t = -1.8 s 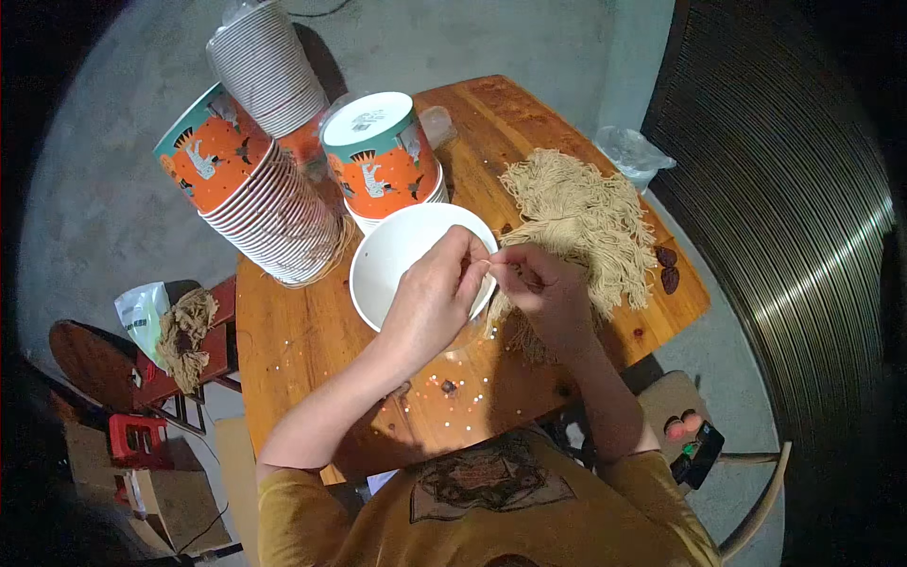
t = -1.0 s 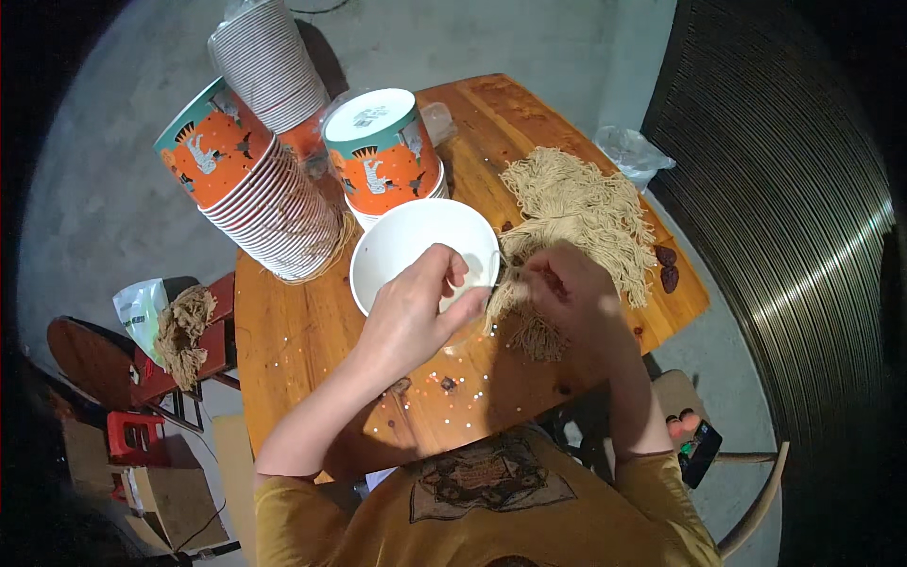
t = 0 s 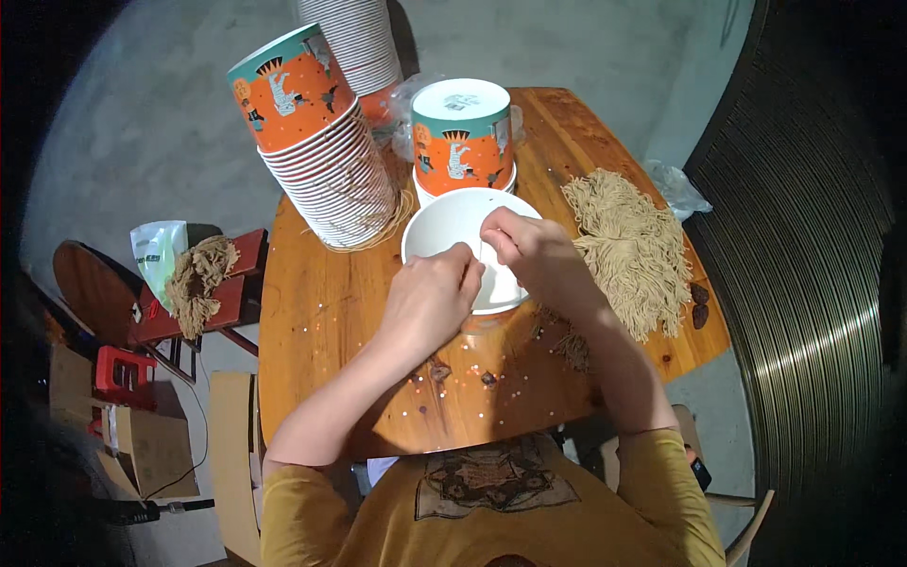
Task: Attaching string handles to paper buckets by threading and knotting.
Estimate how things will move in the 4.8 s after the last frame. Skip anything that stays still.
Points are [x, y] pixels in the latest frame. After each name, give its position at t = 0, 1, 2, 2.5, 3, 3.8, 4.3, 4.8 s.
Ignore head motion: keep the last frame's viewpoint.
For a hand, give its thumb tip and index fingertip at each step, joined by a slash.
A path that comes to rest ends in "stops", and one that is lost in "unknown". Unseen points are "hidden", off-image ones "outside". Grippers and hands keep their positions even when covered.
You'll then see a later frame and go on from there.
orange and teal paper bucket: [471, 258] [474, 253] [447, 262] [450, 256] [442, 271] stops
beige twine string: [480, 252] [477, 247] [500, 210] [502, 242] [477, 229] [473, 233] [476, 234] [474, 243]
left hand: [479, 269]/[464, 275] [440, 314]/[442, 294] [380, 265]/[381, 258] [500, 304]/[482, 276] [427, 282]/[446, 238] [444, 290]/[454, 248] [448, 289]/[456, 249] [471, 283]/[477, 256]
right hand: [492, 233]/[495, 231] [495, 217]/[504, 213] [631, 201]/[622, 181] [631, 220]/[614, 219] [540, 238]/[525, 239] [496, 273]/[506, 266] [499, 272]/[510, 265] [496, 284]/[503, 281]

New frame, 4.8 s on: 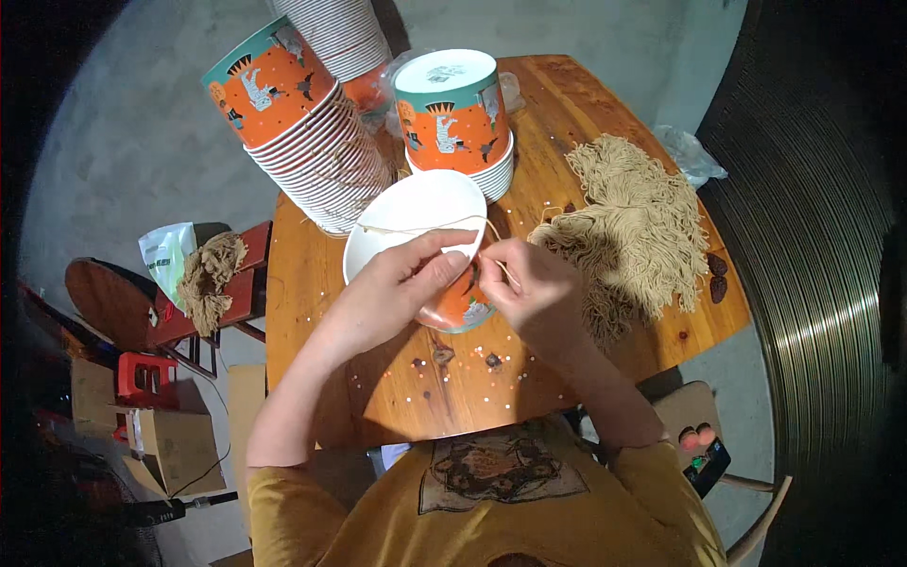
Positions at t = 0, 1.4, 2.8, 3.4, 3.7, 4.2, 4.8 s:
beige twine string: [462, 220] [489, 233] [485, 219] [479, 222] [488, 215] [506, 222] [503, 245]
left hand: [460, 263]/[469, 233] [486, 262]/[484, 256] [505, 228]/[507, 224] [504, 235]/[504, 239] [506, 238]/[508, 243] [507, 235]/[509, 237] [503, 231]/[509, 230]
right hand: [489, 262]/[495, 258] [522, 275]/[527, 258] [504, 266]/[500, 263] [486, 208]/[476, 207] [485, 199]/[477, 199] [523, 222]/[527, 218] [513, 254]/[521, 244]

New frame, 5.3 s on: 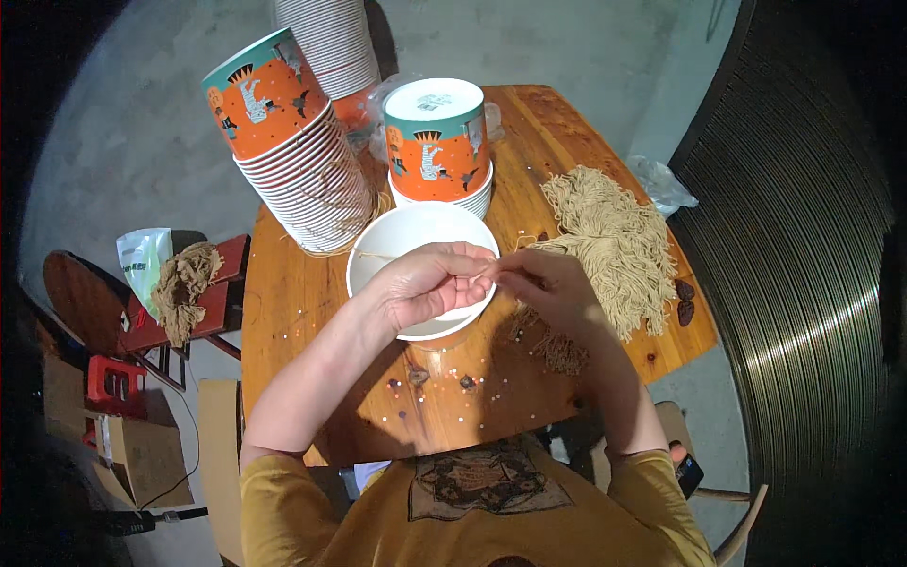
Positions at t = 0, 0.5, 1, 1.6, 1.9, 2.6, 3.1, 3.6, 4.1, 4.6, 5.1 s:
beige twine string: [485, 272] [479, 257] [471, 240] [487, 268] [492, 270] [493, 271] [494, 268] [499, 266] [494, 264] [497, 267] [503, 270]
left hand: [484, 262]/[491, 259] [488, 278]/[485, 256] [484, 270]/[480, 249] [486, 275]/[476, 273] [487, 275]/[478, 273] [488, 279]/[491, 265] [491, 276]/[486, 257] [491, 270]/[481, 248] [494, 269]/[484, 250] [497, 275]/[487, 250] [500, 282]/[499, 257]
right hand: [505, 279]/[502, 271] [511, 269]/[508, 264] [500, 276]/[509, 271] [500, 280]/[508, 273] [502, 280]/[512, 272] [506, 278]/[515, 274] [508, 279]/[518, 270] [510, 273]/[523, 266] [514, 280]/[516, 265] [509, 273]/[515, 257] [514, 261]/[522, 279]

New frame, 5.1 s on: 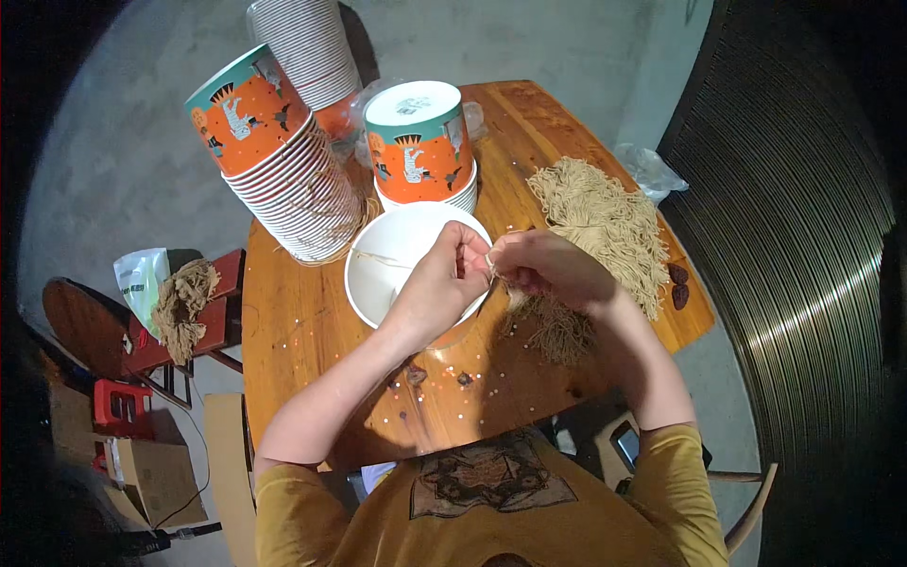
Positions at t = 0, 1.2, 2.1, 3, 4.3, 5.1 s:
orange and teal paper bucket: [419, 274] [419, 274] [419, 274] [423, 256] [271, 141] [234, 63]
beige twine string: [488, 266] [486, 267] [484, 259] [427, 234] hidden hidden
left hand: [486, 278]/[483, 254] [482, 268]/[473, 255] [477, 274]/[466, 263] [435, 278]/[430, 277] [190, 79]/[209, 68] [202, 77]/[176, 76]
right hand: [497, 257]/[507, 274] [503, 274]/[507, 265] [506, 283]/[509, 268] [433, 245]/[428, 249] [320, 173]/[317, 47] [279, 37]/[303, 18]

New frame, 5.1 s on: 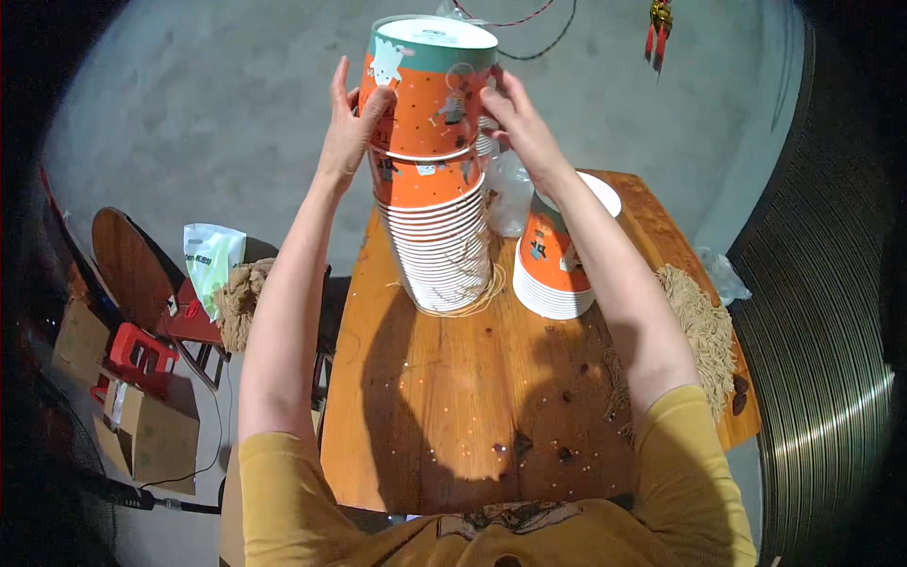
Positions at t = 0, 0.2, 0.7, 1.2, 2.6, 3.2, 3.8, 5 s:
orange and teal paper bucket: [428, 88] [415, 106] [425, 143] stops
orange and teal paper bucket: [567, 234] [567, 234] [567, 234] [574, 231] [613, 315] [557, 329] [570, 340] [570, 340]
beige twine string: hidden hidden hidden hidden hidden [649, 350] [644, 414] [612, 419]
left hand: [392, 86]/[343, 68] [384, 116]/[352, 96] [398, 230]/[374, 210] [541, 292]/[503, 255] [557, 344]/[564, 327] [557, 380]/[563, 363] [632, 439]/[636, 425] [604, 429]/[609, 430]
right hand: [491, 86]/[497, 70] [464, 119]/[475, 88] [528, 185]/[542, 128] [560, 209]/[568, 177] [684, 322]/[680, 315] [656, 349]/[661, 357] [655, 390]/[650, 400] [618, 389]/[617, 396]

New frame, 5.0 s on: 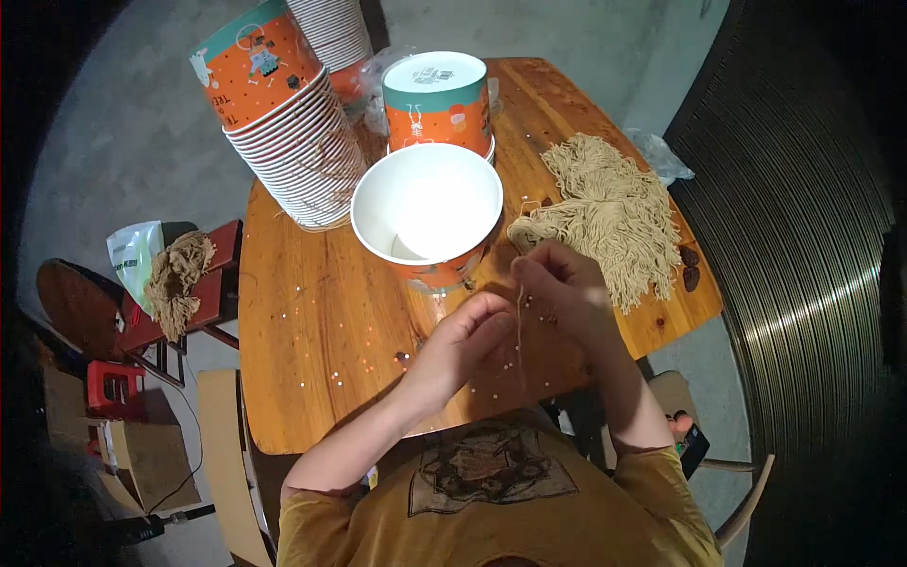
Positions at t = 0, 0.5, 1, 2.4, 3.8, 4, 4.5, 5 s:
beige twine string: [519, 305] [508, 293] [506, 304] [476, 301] [482, 262] stops
left hand: [508, 318]/[517, 318] [504, 292]/[508, 281] [486, 311]/[495, 315] [478, 311]/[455, 308] [439, 258]/[453, 227] [442, 258]/[456, 226] [443, 261]/[460, 228] [464, 253]/[470, 253]
right hand: [516, 266]/[519, 276] [508, 257]/[511, 272] [523, 261]/[522, 274] [488, 297]/[482, 296] [473, 255]/[482, 257] [477, 256]/[485, 257] [474, 257]/[483, 258] [486, 265]/[493, 263]

